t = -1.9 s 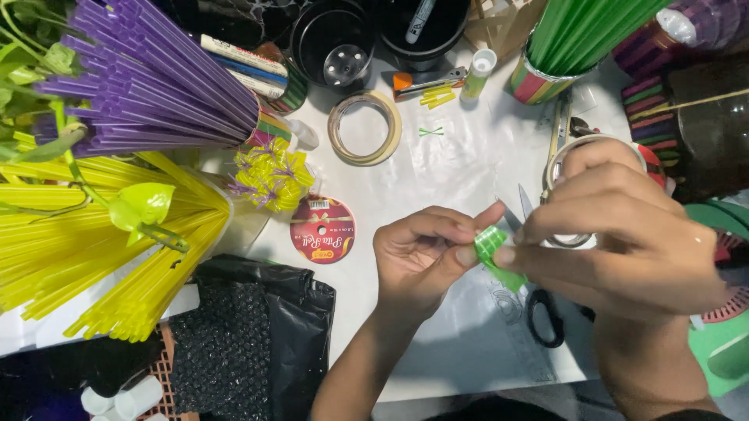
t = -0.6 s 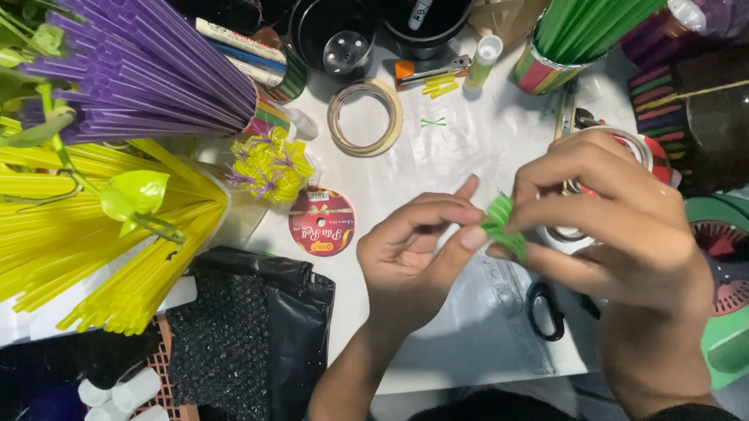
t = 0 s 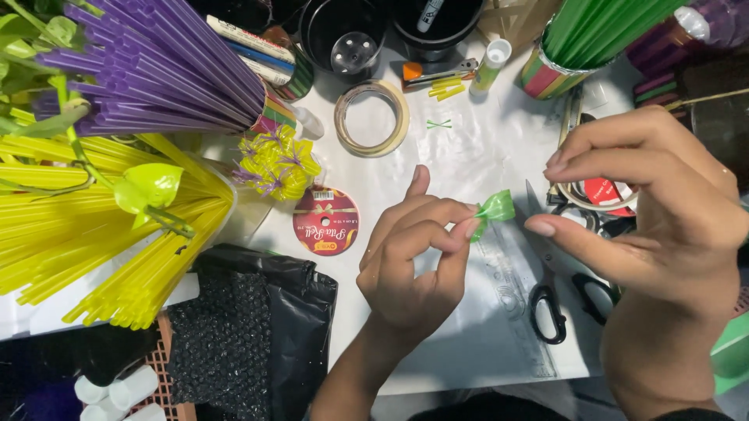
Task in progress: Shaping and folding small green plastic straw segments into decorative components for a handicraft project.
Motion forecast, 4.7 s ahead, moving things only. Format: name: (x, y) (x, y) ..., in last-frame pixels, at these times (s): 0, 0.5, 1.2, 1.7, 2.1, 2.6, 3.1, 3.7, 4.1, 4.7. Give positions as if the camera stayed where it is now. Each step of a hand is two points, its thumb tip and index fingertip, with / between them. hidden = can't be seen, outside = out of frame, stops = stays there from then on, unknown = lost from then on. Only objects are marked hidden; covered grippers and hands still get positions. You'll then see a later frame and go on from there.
green folded straw bow: (488, 214) (483, 215) (484, 194) (489, 194) (495, 200) (514, 219) (503, 222) (492, 211) (471, 194) (478, 197)
left hand: (467, 215)/(447, 242) (455, 219)/(412, 253) (472, 212)/(452, 205) (484, 220)/(475, 204) (476, 214)/(477, 202) (489, 223)/(496, 211) (483, 223)/(490, 214) (474, 216)/(483, 201) (462, 212)/(466, 197) (491, 218)/(477, 202)
right hand: (521, 217)/(562, 167) (526, 205)/(562, 165) (482, 218)/(502, 187) (511, 194)/(506, 185) (548, 192)/(548, 164) (523, 220)/(524, 157) (519, 214)/(500, 160) (505, 206)/(496, 174) (506, 200)/(519, 160) (513, 197)/(510, 190)

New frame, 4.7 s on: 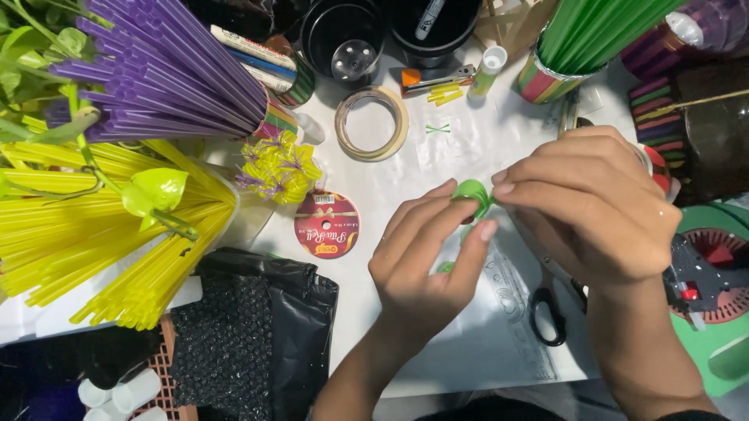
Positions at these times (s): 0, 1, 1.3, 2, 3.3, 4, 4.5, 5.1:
green folded straw bow: (474, 199) (477, 215) (485, 210) (479, 213) (467, 198) (470, 204) (473, 217) (446, 210)
left hand: (487, 220)/(473, 203) (481, 231)/(479, 225) (475, 229)/(474, 217) (474, 224)/(471, 218) (452, 218)/(448, 214) (472, 224)/(467, 215) (478, 221)/(473, 208) (447, 215)/(446, 206)
right hand: (508, 198)/(505, 192) (495, 211)/(492, 192) (500, 205)/(504, 195) (495, 208)/(498, 199) (496, 225)/(515, 182) (495, 208)/(503, 205) (496, 224)/(500, 208) (470, 218)/(476, 211)

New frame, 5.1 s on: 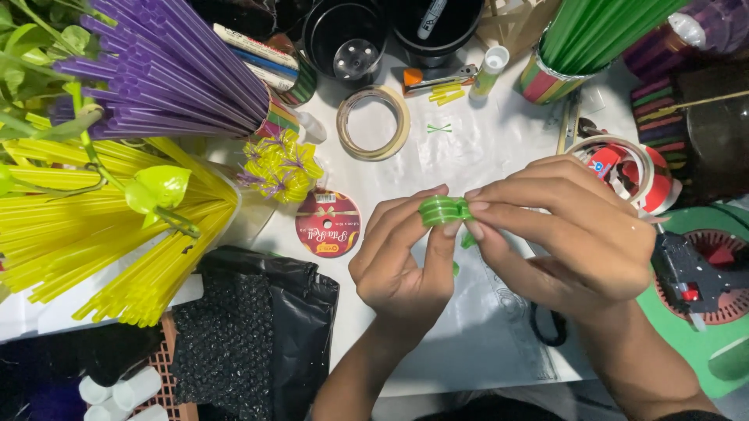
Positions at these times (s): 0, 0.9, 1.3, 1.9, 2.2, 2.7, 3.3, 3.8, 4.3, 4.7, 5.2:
green folded straw bow: (447, 210) (427, 218) (439, 212) (475, 222) (471, 223) (483, 257) (445, 219) (449, 218) (469, 236) (488, 248) (487, 247)
left hand: (448, 215)/(447, 207) (430, 219)/(435, 217) (444, 215)/(446, 207) (481, 229)/(474, 213) (474, 224)/(470, 218) (494, 260)/(482, 238) (448, 228)/(448, 220) (455, 227)/(456, 215) (473, 247)/(476, 235) (493, 260)/(499, 246) (487, 256)/(493, 250)
right hand: (471, 218)/(477, 212) (458, 236)/(458, 229) (473, 208)/(482, 205) (504, 217)/(490, 199) (511, 219)/(498, 180) (482, 259)/(501, 235) (479, 242)/(463, 215) (483, 238)/(470, 216) (500, 261)/(491, 238) (514, 258)/(502, 253) (506, 250)/(500, 240)

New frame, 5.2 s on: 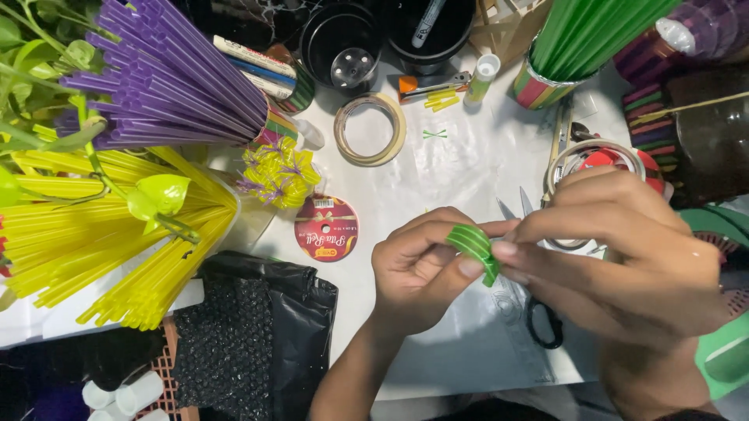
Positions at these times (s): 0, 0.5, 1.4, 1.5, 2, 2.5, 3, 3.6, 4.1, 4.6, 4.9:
green folded straw bow: (477, 250) (460, 238) (451, 238) (453, 254) (484, 298) (487, 300) (494, 297) (478, 275) (487, 251) stops
left hand: (478, 259)/(484, 253) (467, 250)/(471, 240) (460, 247)/(465, 239) (462, 270)/(471, 255) (478, 307)/(495, 290) (460, 292)/(496, 285) (476, 303)/(496, 285) (465, 272)/(479, 257) (486, 268)/(470, 218) (484, 268)/(475, 240) (488, 268)/(475, 239)
right hand: (495, 252)/(489, 242) (505, 303)/(478, 252) (488, 316)/(475, 241) (497, 333)/(478, 257) (540, 352)/(529, 308) (511, 344)/(507, 307) (523, 340)/(553, 310) (496, 313)/(518, 258) (501, 260)/(510, 229) (490, 259)/(510, 227) (494, 261)/(513, 225)

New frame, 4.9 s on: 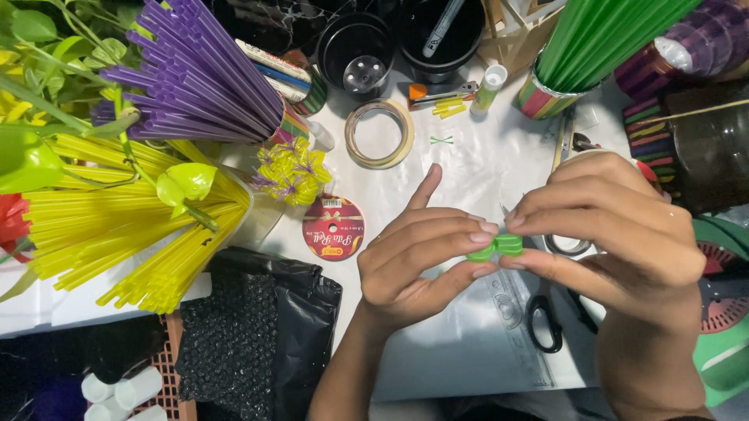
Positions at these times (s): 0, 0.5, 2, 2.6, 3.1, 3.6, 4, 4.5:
green folded straw bow: (495, 247) (490, 243) (457, 238) (520, 302) (548, 305) (563, 300) (560, 304) (534, 293)
clear plastic ruler: (511, 318) (511, 318) (507, 297) (603, 309) (571, 315) (574, 322) (576, 335) (604, 332)
left hand: (494, 264)/(483, 235) (493, 252)/(476, 215) (451, 249)/(431, 210) (510, 315)/(498, 276) (535, 314)/(530, 295) (539, 307)/(528, 302) (537, 311)/(508, 310) (520, 297)/(486, 290)
right hand: (500, 257)/(519, 223) (499, 256)/(513, 221) (497, 317)/(526, 281) (598, 303)/(624, 244) (580, 319)/(565, 243) (556, 297)/(557, 273) (560, 304)/(545, 310) (625, 292)/(581, 299)

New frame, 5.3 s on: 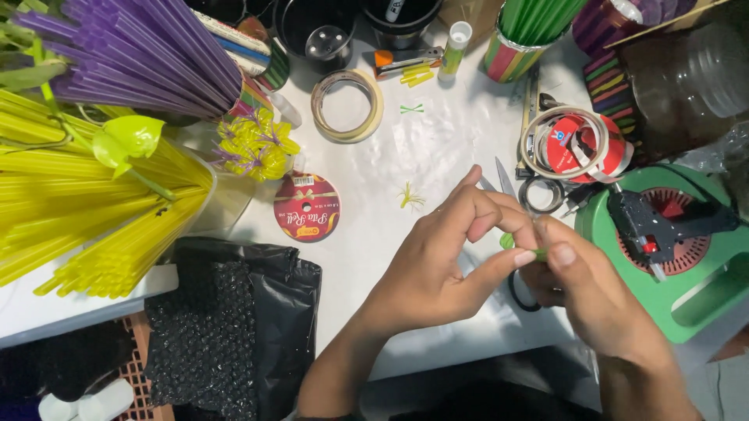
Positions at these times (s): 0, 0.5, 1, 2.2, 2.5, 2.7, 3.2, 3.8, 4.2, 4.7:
green folded straw bow: (524, 248) (520, 235) (526, 238) (533, 264) (522, 250) (523, 249) (522, 250) (507, 187) (475, 174) (452, 186)
clear plastic ruler: (566, 287) (584, 266) (579, 276) (628, 261) (615, 257) (616, 251) (608, 242) (607, 231) (535, 234) (485, 307)
left hand: (526, 252)/(494, 241) (516, 243)/(464, 226) (527, 256)/(535, 210) (535, 276)/(540, 243) (519, 253)/(526, 224) (524, 253)/(520, 220) (517, 255)/(517, 223) (509, 204)/(456, 159) (479, 188)/(450, 149) (452, 189)/(454, 180)
right hand: (557, 244)/(541, 267) (546, 245)/(524, 243) (561, 229)/(540, 237) (556, 263)/(564, 227) (545, 251)/(555, 243) (545, 251)/(557, 242) (542, 247)/(549, 241) (537, 223)/(558, 192) (504, 231)/(513, 212) (418, 318)/(418, 279)

